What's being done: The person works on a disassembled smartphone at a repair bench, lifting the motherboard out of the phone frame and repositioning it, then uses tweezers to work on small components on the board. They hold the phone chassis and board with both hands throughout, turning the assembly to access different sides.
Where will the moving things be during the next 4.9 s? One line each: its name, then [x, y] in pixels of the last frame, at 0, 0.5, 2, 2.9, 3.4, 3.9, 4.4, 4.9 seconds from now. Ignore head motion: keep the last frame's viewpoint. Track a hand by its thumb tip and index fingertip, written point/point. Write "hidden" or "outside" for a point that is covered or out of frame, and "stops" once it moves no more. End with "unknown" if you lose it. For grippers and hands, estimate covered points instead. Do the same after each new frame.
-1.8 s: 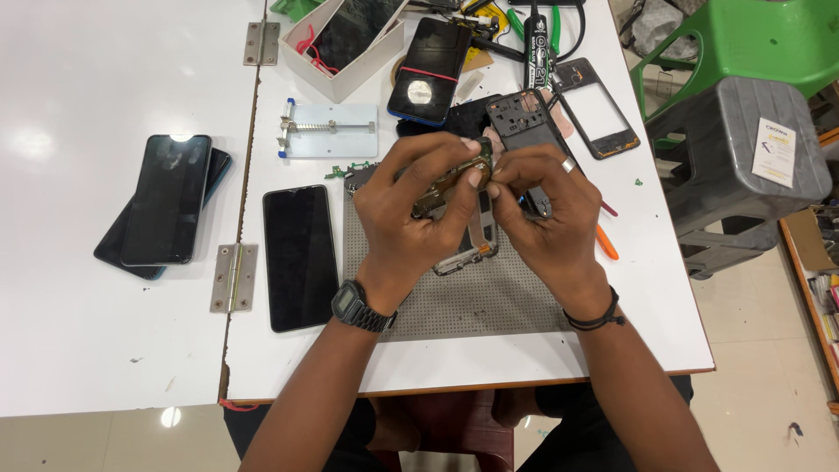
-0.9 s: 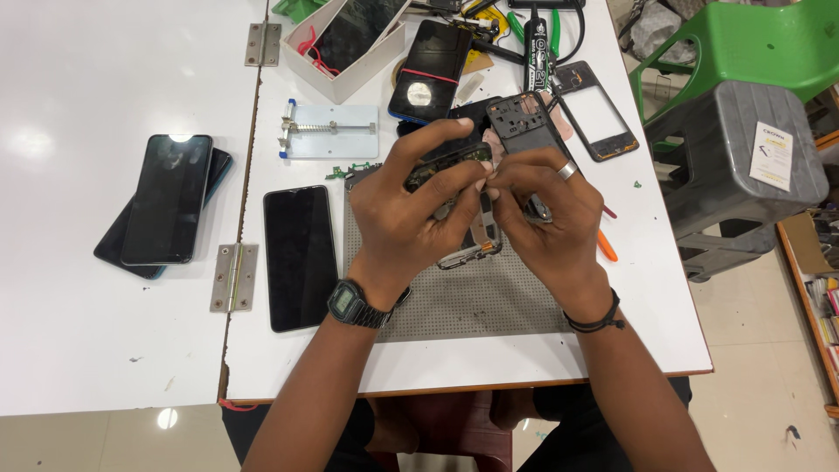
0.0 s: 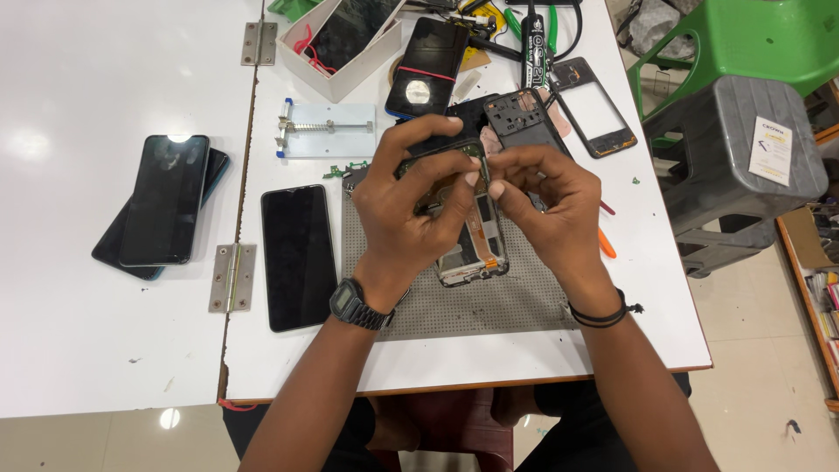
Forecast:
left hand: [474, 170]/[468, 164] [486, 185]/[484, 173] [479, 180]/[482, 166] [485, 183]/[485, 168] [486, 182]/[487, 166] [484, 183]/[484, 168] [478, 185]/[480, 174] [477, 187]/[478, 177]
right hand: [493, 187]/[496, 163] [498, 182]/[499, 171] [498, 188]/[494, 179] [497, 183]/[503, 187] [499, 175]/[501, 178] [502, 180]/[495, 177] [503, 192]/[495, 179] [499, 194]/[496, 173]

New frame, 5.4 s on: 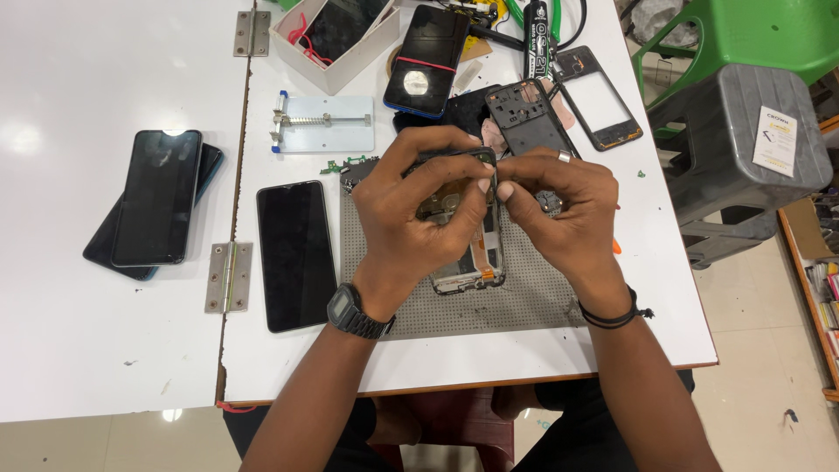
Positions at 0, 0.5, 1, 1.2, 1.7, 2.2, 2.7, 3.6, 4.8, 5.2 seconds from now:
left hand: [480, 180]/[482, 169] [482, 184]/[481, 172] [484, 182]/[484, 167] [482, 183]/[482, 168] [491, 185]/[492, 172] [486, 191]/[468, 138] [506, 202]/[493, 157] [499, 200]/[484, 157] [502, 203]/[489, 161] [501, 205]/[491, 163]
right hand: [498, 184]/[498, 167] [498, 187]/[498, 170] [499, 186]/[497, 171] [496, 185]/[495, 169] [499, 188]/[500, 175] [516, 175]/[509, 168] [516, 179]/[514, 172] [509, 179]/[508, 165] [513, 171]/[514, 163] [516, 171]/[516, 167]

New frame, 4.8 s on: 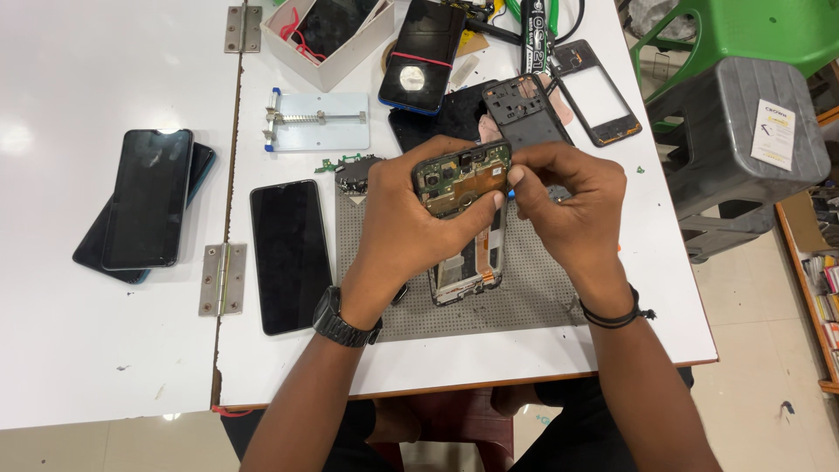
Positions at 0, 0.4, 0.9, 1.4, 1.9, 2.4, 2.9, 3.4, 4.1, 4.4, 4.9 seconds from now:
opened phone chassis with motherboard: [464, 220] [464, 222] [462, 224] [459, 224] [461, 224] [457, 223] [460, 223] [460, 219] [452, 231] [454, 229] [388, 183]
left hand: [499, 201]/[486, 159] [498, 203]/[487, 161] [497, 205]/[487, 163] [493, 205]/[480, 164] [494, 207]/[483, 169] [493, 203]/[477, 173] [495, 201]/[479, 170] [494, 191]/[482, 167] [480, 177]/[457, 174] [484, 177]/[462, 178] [391, 118]/[370, 131]
right hand: [510, 169]/[511, 161] [513, 168]/[512, 164] [511, 173]/[508, 175] [506, 171]/[503, 170] [509, 176]/[506, 177] [507, 171]/[497, 170] [502, 170]/[502, 164] [507, 162]/[508, 159] [493, 183]/[489, 177] [497, 178]/[492, 176] [559, 147]/[563, 146]

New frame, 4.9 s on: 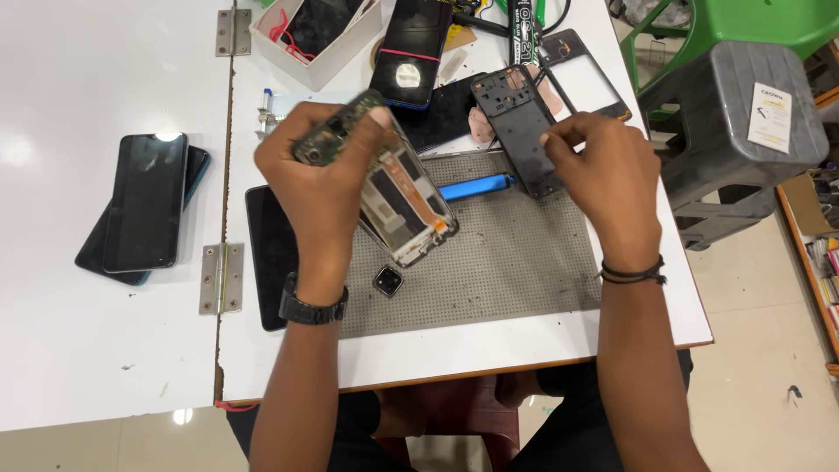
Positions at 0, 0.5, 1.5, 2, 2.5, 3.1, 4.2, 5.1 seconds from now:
opened phone chassis with motherboard: [380, 180] [380, 160] [400, 176] [404, 179] [425, 195] [442, 206] [448, 210] [449, 211]
black tweezers: hidden hidden [498, 153] [469, 153] [587, 117] [551, 159] [565, 161] [569, 161]
black phone inner back cover: [520, 131] [526, 121] [536, 119] stops
left hand: [380, 115]/[361, 129] [363, 95]/[353, 111] [403, 113]/[389, 118] [410, 117]/[397, 122] [426, 132]/[419, 136] [442, 144]/[434, 146] [450, 149]/[439, 152] [453, 152]/[442, 152]
right hand: [552, 137]/[556, 137] [500, 141]/[484, 126] [513, 117]/[531, 91] [482, 134]/[462, 115] [559, 115]/[530, 93] [486, 157]/[489, 143] [490, 155]/[498, 143] [500, 157]/[505, 145]

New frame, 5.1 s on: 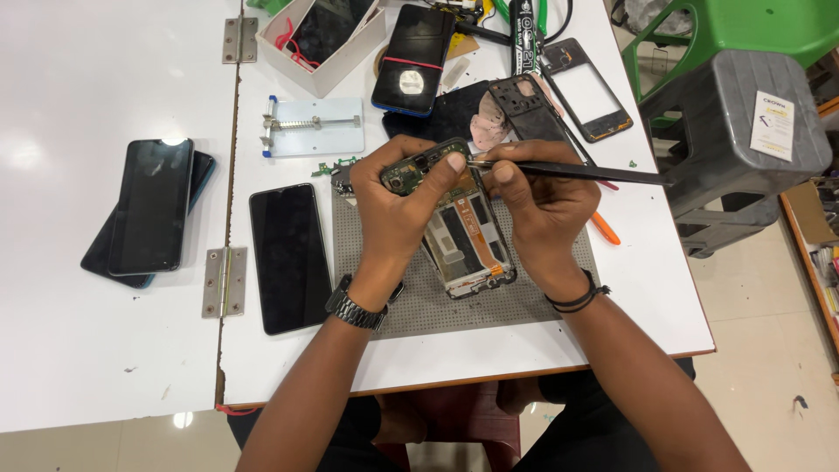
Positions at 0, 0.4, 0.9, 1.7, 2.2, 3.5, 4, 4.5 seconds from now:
black tweezers: [570, 170] [568, 166] [566, 162] [563, 151] [565, 149] [619, 231] [623, 238] [622, 253]
left hand: [456, 160]/[446, 160] [455, 163]/[443, 160] [454, 166]/[438, 159] [460, 166]/[443, 159] [468, 172]/[453, 156] [491, 220]/[482, 196] [484, 230]/[481, 208] [484, 235]/[479, 214]
right hand: [503, 166]/[508, 153] [502, 165]/[506, 153] [507, 162]/[503, 154] [509, 157]/[503, 153] [520, 152]/[510, 151] [537, 230]/[544, 207] [537, 244]/[543, 217] [551, 253]/[553, 219]

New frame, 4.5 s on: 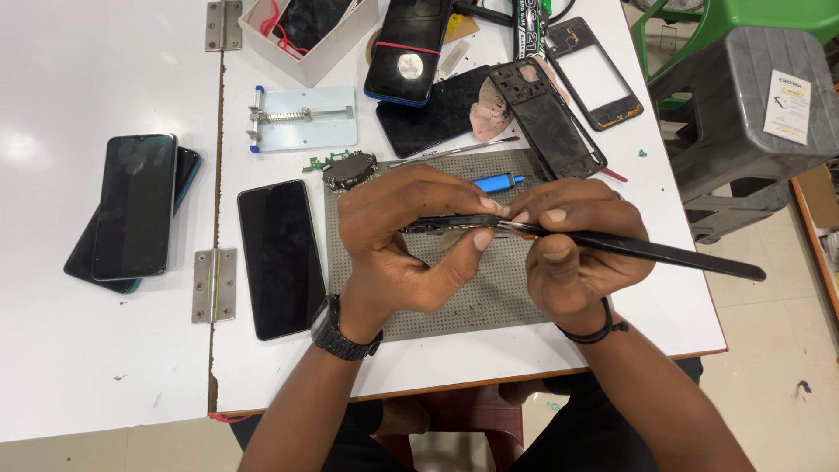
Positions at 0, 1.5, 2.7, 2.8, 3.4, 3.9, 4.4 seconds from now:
opened phone chassis with motherboard: [455, 224] [455, 242] [457, 246] stops
black tweezers: [632, 249] [627, 289] [635, 286] stops
left hand: [484, 231]/[479, 209] [479, 252]/[476, 227] [479, 255]/[479, 231] [479, 255]/[479, 231] [478, 253]/[479, 228] [480, 254]/[481, 230] [480, 257]/[476, 236]
right hand: [556, 249]/[557, 213] [537, 278]/[541, 246] [545, 281]/[552, 247] [546, 280]/[554, 245] [542, 277]/[545, 249] [544, 280]/[547, 246] [545, 286]/[548, 251]

